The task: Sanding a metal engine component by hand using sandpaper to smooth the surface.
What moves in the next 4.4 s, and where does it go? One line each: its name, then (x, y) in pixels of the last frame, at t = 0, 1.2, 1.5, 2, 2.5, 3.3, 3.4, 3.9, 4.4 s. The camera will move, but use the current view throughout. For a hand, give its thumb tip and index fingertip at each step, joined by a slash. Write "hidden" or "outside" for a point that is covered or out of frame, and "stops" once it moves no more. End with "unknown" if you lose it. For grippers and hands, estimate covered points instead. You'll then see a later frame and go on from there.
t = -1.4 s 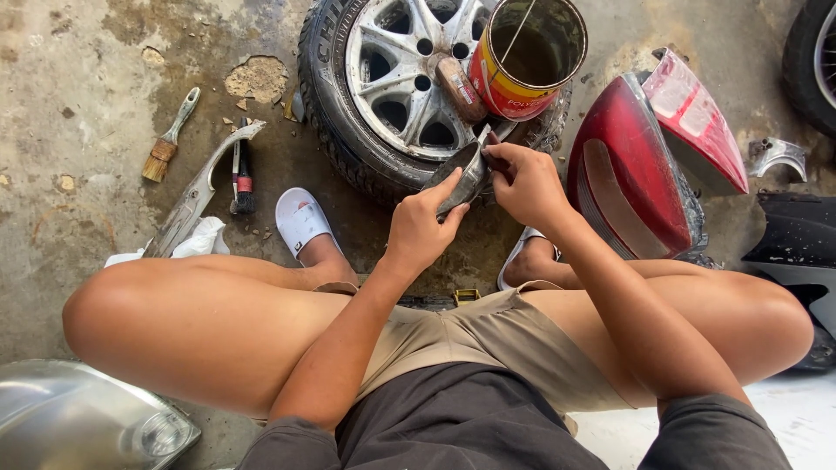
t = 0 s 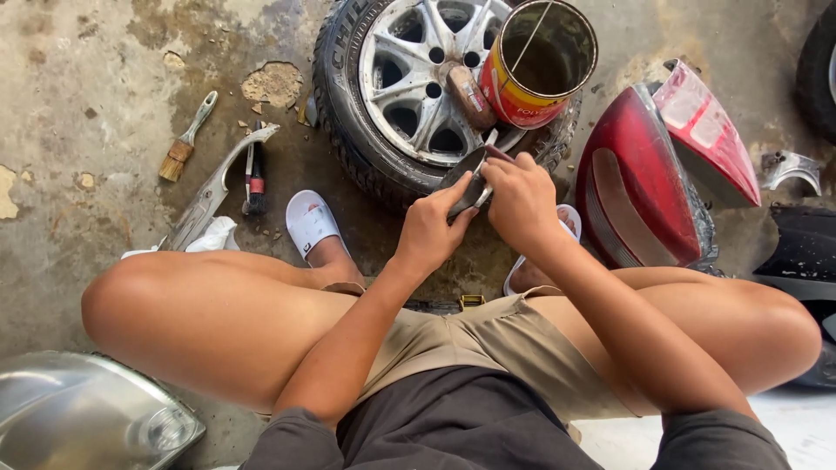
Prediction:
right hand: (495, 185)/(483, 176) (513, 178)/(497, 164) (510, 176)/(493, 159) (497, 209)/(482, 173) (511, 173)/(495, 158) (502, 175)/(484, 159) (503, 167)/(488, 155) (496, 191)/(479, 161) (502, 184)/(485, 166)

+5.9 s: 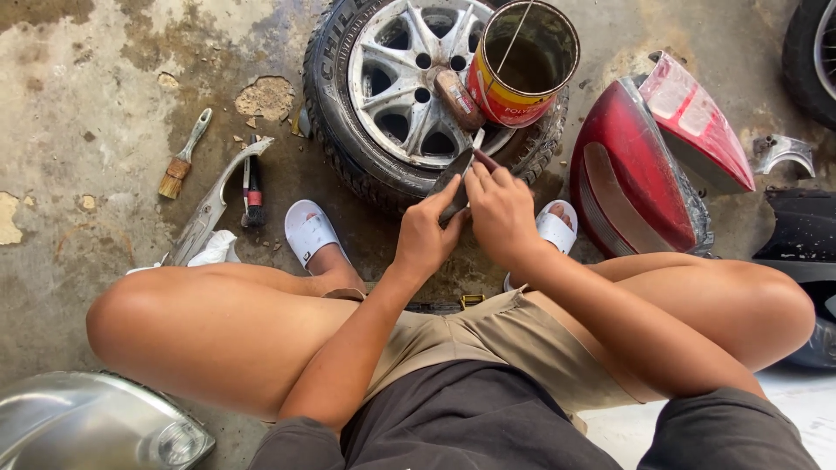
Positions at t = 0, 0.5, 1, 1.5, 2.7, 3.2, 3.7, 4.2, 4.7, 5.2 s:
silver metal engine cover: (455, 184) (457, 185) (453, 184) (440, 165) (451, 178) (436, 174) (434, 178) (433, 183) (434, 182) (432, 175)
folded reddish-brown sandpaper: (486, 161) (489, 145) (536, 115) (526, 52) (470, 143) (467, 151) stops
left hand: (465, 210)/(458, 172) (464, 211)/(456, 175) (442, 203)/(436, 169) (423, 188)/(411, 152) (453, 202)/(442, 171) (451, 207)/(439, 169) (456, 208)/(442, 171) (455, 211)/(439, 174) (454, 213)/(440, 176) (455, 205)/(438, 168)
right hand: (478, 194)/(469, 166) (483, 178)/(474, 166) (545, 132)/(526, 116) (553, 68)/(531, 61) (486, 157)/(465, 165) (473, 176)/(460, 174) (474, 179)/(466, 183) (473, 188)/(466, 191) (481, 181)/(466, 184) (475, 182)/(464, 180)

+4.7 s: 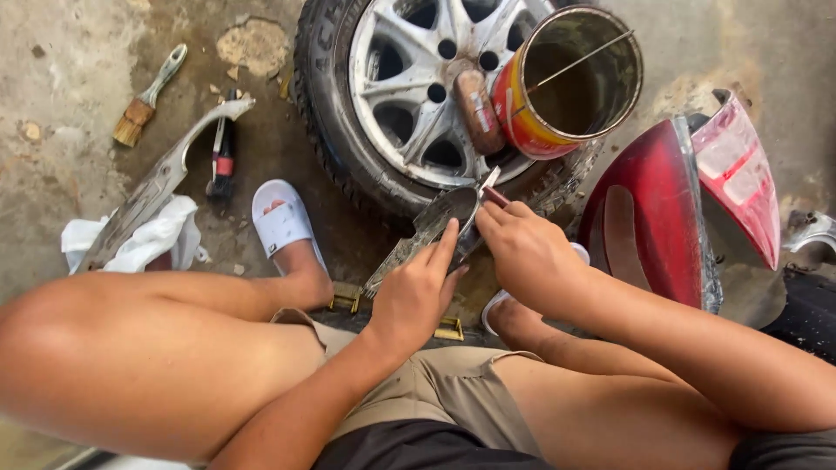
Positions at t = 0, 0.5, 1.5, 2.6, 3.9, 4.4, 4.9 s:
folded reddish-brown sandpaper: (496, 197) (495, 195) (489, 188) (492, 189) (494, 180) (494, 175) (492, 171)
right hand: (504, 234)/(484, 230) (496, 234)/(483, 226) (497, 222)/(486, 213) (495, 228)/(485, 217) (507, 221)/(488, 203) (504, 211)/(490, 197) (502, 211)/(489, 193)

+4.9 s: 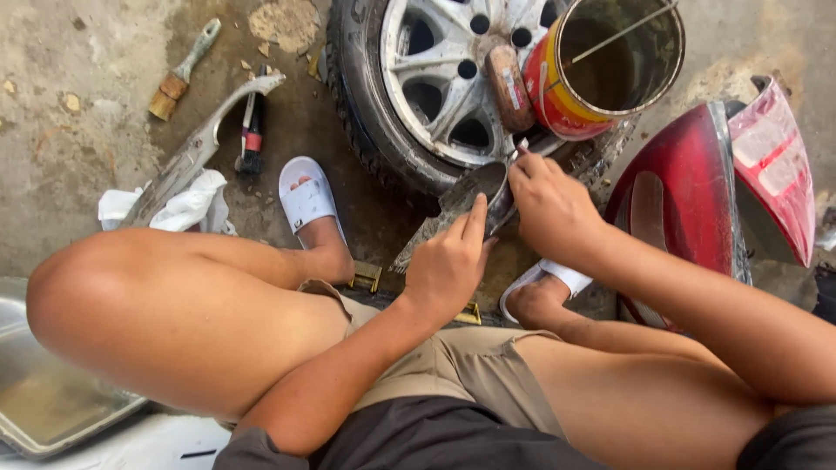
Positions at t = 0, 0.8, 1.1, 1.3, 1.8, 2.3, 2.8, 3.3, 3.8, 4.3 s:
silver metal engine cover: (475, 200) (494, 188) (495, 186) (489, 175) (478, 163) (457, 161) (456, 163) (451, 163) (436, 161) (439, 155)
folded reddish-brown sandpaper: (521, 151) (570, 138) (574, 137) (575, 137) (553, 142) (562, 195) (565, 194) (537, 159) (514, 151) (504, 140)
left hand: (493, 240)/(483, 194) (490, 229)/(479, 185) (481, 218)/(472, 173) (468, 201)/(460, 156) (451, 161)/(452, 126) (460, 120)/(427, 107) (457, 110)/(436, 107) (442, 120)/(431, 111) (436, 121)/(427, 111) (438, 107)/(424, 105)
right hand: (529, 193)/(516, 173) (586, 170)/(567, 151) (579, 169)/(564, 154) (582, 165)/(568, 150) (562, 173)/(543, 158) (564, 207)/(558, 187) (570, 213)/(560, 196) (530, 183)/(509, 167) (507, 199)/(482, 159) (496, 188)/(478, 144)

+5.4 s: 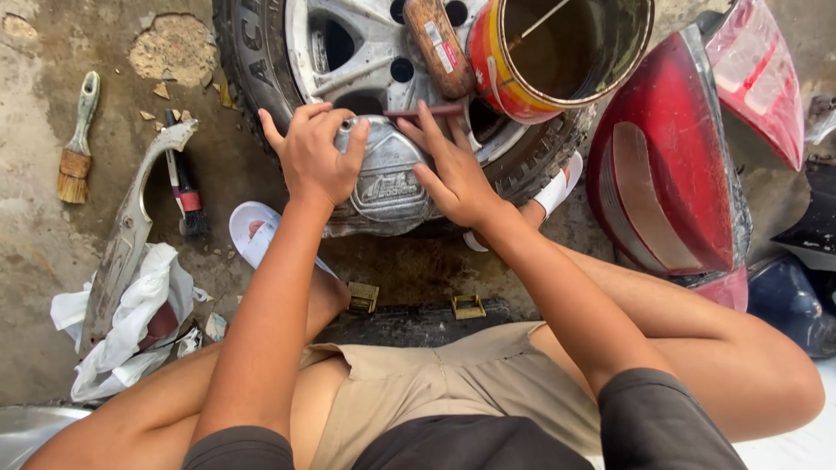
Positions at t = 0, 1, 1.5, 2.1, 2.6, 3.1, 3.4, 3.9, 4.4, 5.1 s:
silver metal engine cover: (385, 176) (384, 170) (386, 170) (388, 170) (397, 183) (397, 168) (400, 166) (399, 163) (398, 168) (391, 170)
folded reddish-brown sandpaper: (428, 111) (431, 110) (450, 137) (458, 159) (467, 180) (466, 202) (471, 199) (470, 190) (477, 187) (465, 142)
right hand: (417, 166)/(422, 103) (415, 169)/(420, 107) (428, 194)/(434, 138) (428, 215)/(446, 157) (416, 234)/(455, 176) (399, 239)/(451, 194) (408, 234)/(455, 187) (423, 232)/(454, 184) (448, 234)/(484, 186) (435, 178)/(456, 123)

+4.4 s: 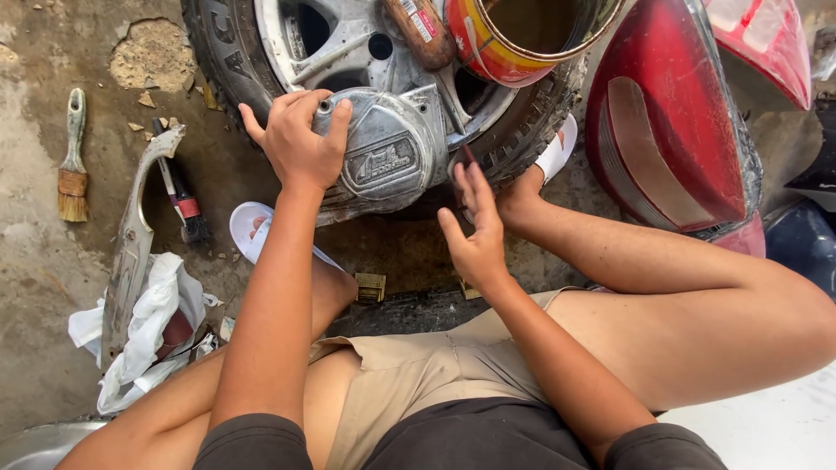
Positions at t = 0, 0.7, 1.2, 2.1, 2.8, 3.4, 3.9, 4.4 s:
folded reddish-brown sandpaper: (465, 163) (447, 116) (441, 109) (423, 106) (432, 140) (442, 127) (456, 148) (453, 149)
right hand: (440, 214)/(473, 161) (421, 157)/(437, 97) (445, 150)/(437, 95) (425, 144)/(423, 88) (436, 180)/(431, 139) (438, 165)/(433, 100) (439, 179)/(441, 129) (442, 189)/(441, 140)

